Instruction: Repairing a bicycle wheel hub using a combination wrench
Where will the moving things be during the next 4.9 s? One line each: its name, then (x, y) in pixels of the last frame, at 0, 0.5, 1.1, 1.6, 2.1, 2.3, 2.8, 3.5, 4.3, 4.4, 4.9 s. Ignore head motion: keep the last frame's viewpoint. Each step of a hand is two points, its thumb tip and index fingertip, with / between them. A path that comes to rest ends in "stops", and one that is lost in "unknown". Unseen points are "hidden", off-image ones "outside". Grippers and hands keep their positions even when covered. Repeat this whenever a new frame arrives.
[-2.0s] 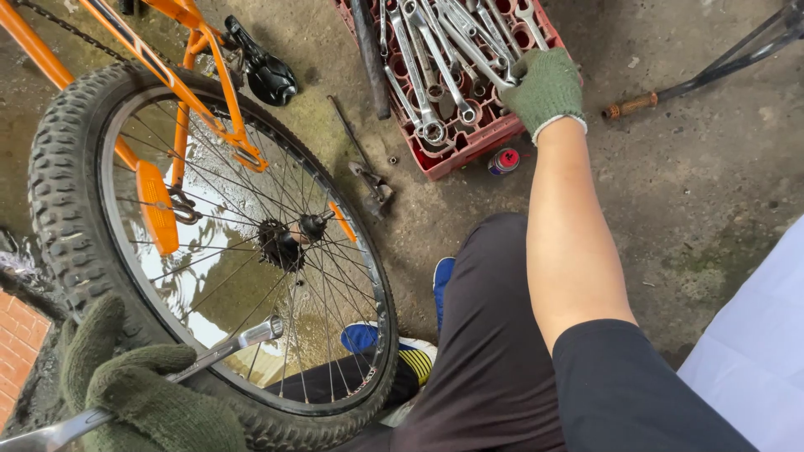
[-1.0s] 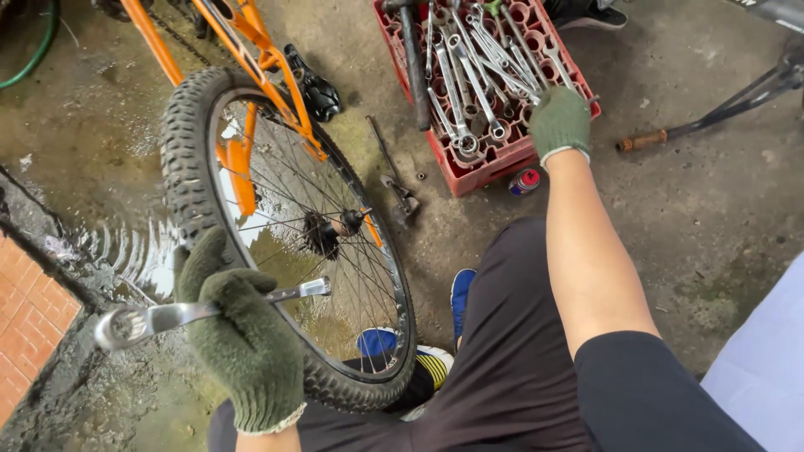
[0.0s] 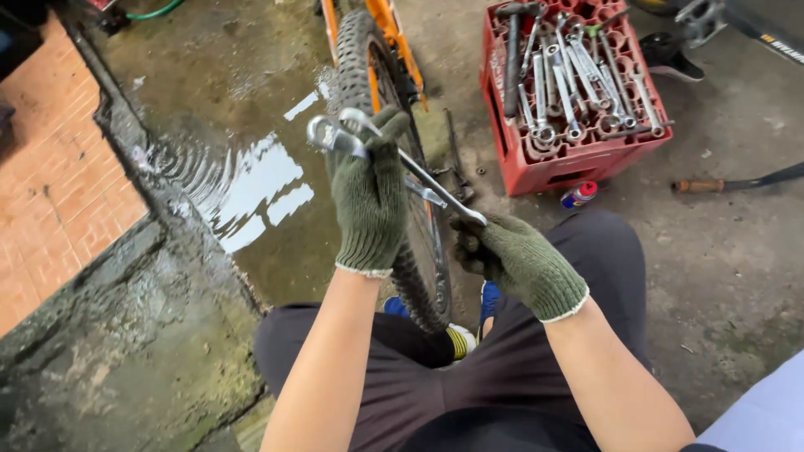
bicycle wheel with knobby tire: (404, 188) (387, 220) (383, 191) (399, 188) (415, 184) (414, 178) (415, 175) (399, 173) (401, 170) (402, 171) (410, 170)
offset double ring wrench: (383, 163) (348, 145) (313, 173) (316, 203) (301, 224) (305, 214) (329, 190) (336, 183) (347, 194) (351, 198) (371, 201)
silver combination wrench: (417, 169) (395, 160) (427, 159) (431, 225) (450, 215) (453, 211) (468, 216) (441, 211) (459, 200) (459, 201) (468, 203)
left hand: (400, 125)/(391, 118) (375, 135)/(383, 136) (262, 138)/(294, 126) (256, 173)/(300, 162) (268, 189)/(291, 179) (278, 181)/(300, 169) (308, 161)/(325, 154) (325, 136)/(345, 148) (344, 163)/(348, 158) (350, 173)/(352, 162) (371, 210)/(377, 196)
right hand: (470, 222)/(464, 219) (438, 232)/(428, 205) (432, 195)/(423, 179) (398, 268)/(423, 236) (423, 252)/(441, 222) (428, 249)/(442, 224) (440, 256)/(456, 227) (414, 249)/(439, 206) (425, 247)/(444, 215) (426, 247)/(445, 216) (439, 254)/(454, 226)

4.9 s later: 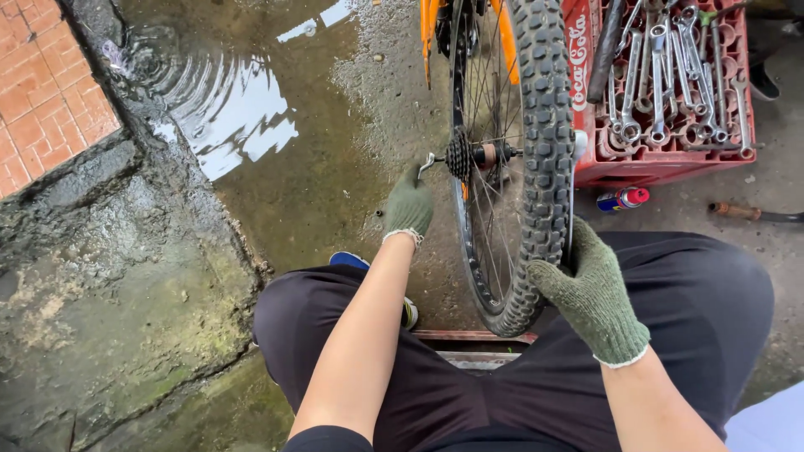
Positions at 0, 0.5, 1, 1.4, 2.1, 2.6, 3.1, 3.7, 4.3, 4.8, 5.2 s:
bicycle wheel with knobby tire: (507, 154) (502, 156) (503, 152) (502, 147) (500, 147) (486, 144) stops
offset double ring wrench: (420, 173) (432, 173) (434, 170) (435, 167) (436, 164) (436, 163) (438, 162) (438, 162) (435, 161) (440, 161) (436, 167)
silver combination wrench: (574, 207) (568, 196) (568, 186) (556, 181) (545, 208) (570, 186) (541, 180) (527, 181) (525, 174) (527, 174) (520, 179)
left hand: (419, 185)/(426, 168) (431, 179)/(439, 165) (434, 179)/(440, 171) (436, 174)/(438, 175) (435, 167)/(441, 174) stops
right hand: (525, 262)/(542, 229) (522, 260)/(533, 230) (522, 263)/(531, 234) (511, 263)/(520, 230) (536, 249)/(534, 210) (559, 179)/(560, 192) (536, 186)/(532, 186) (528, 186)/(524, 193) (524, 176)/(519, 190) (525, 178)/(522, 191) (516, 189)/(514, 199)

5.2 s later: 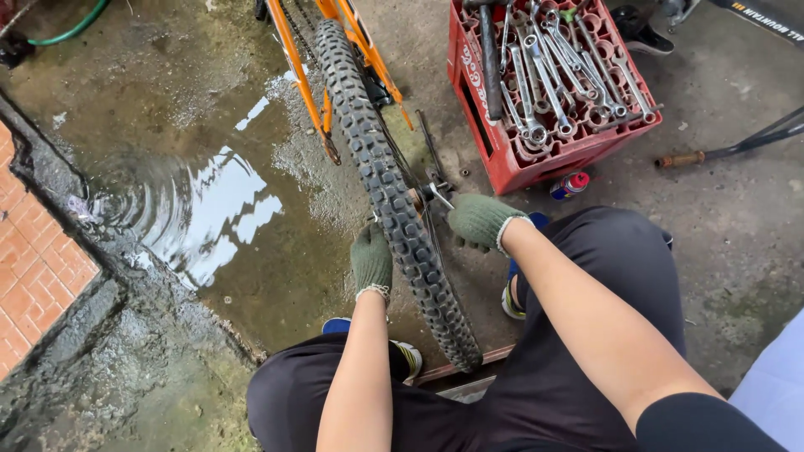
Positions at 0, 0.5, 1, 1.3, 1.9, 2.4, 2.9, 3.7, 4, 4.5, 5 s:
right hand: (452, 220)/(457, 227) (469, 225)/(466, 222) (462, 219)/(463, 225) (469, 217)/(470, 224) (472, 235)/(472, 221) (469, 222)/(475, 226) (477, 214)/(482, 215) (464, 231)/(474, 235) (466, 221)/(465, 223) (468, 227)/(470, 233) (470, 228)/(471, 229)

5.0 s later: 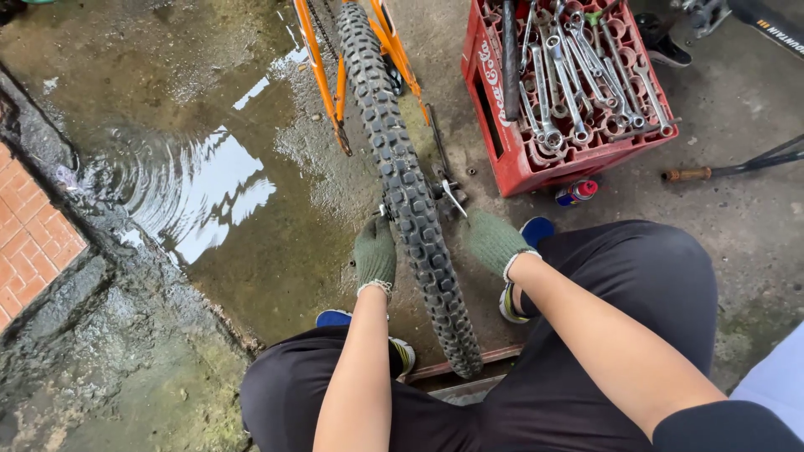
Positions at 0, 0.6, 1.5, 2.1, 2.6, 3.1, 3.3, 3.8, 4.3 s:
silver combination wrench: (464, 212) (464, 212) (453, 186) (438, 162) (435, 146) (434, 140) (438, 136) (444, 137) (473, 199)
right hand: (473, 230)/(474, 232) (475, 236)/(481, 238) (448, 186)/(454, 194) (434, 166)/(453, 178) (435, 176)/(446, 169) (433, 177)/(431, 166) (432, 178)/(430, 164) (429, 170)/(438, 160) (446, 194)/(454, 188)

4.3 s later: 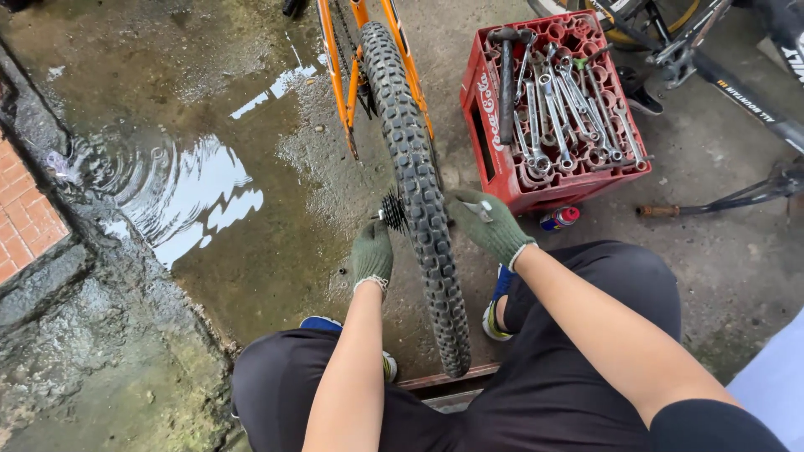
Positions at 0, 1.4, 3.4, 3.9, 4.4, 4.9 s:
silver combination wrench: (470, 206) (454, 229) (448, 194) (446, 184) (453, 174) (509, 209)
right hand: (446, 198)/(452, 195) (463, 261)/(461, 254) (453, 208)/(455, 189) (437, 171)/(442, 184) (459, 178)/(458, 178) (514, 194)/(515, 189)

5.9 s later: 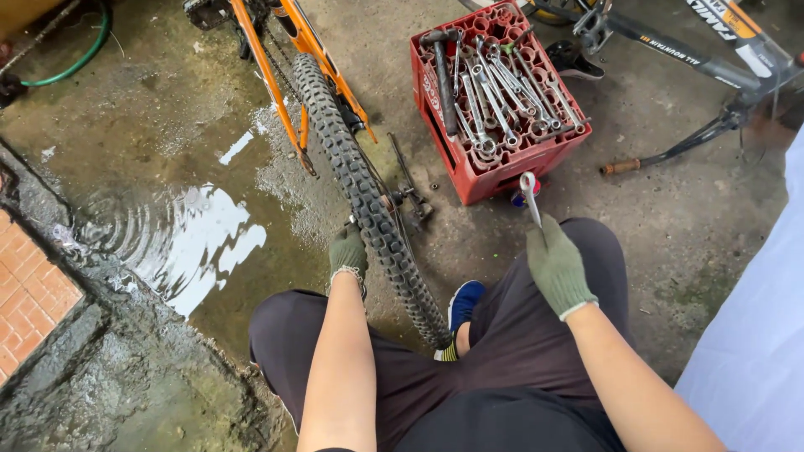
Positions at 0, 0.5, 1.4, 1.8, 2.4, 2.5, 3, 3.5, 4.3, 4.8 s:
silver combination wrench: (535, 213) (440, 213) (425, 214) stops
right hand: (523, 226)/(534, 220) (435, 227)/(433, 221) (428, 225)/(416, 214) (429, 224)/(421, 215) (427, 222)/(420, 214) (426, 221)/(420, 213) (427, 225)/(420, 216) (427, 226)/(419, 218) (424, 225)/(430, 228) (428, 221)/(430, 223)

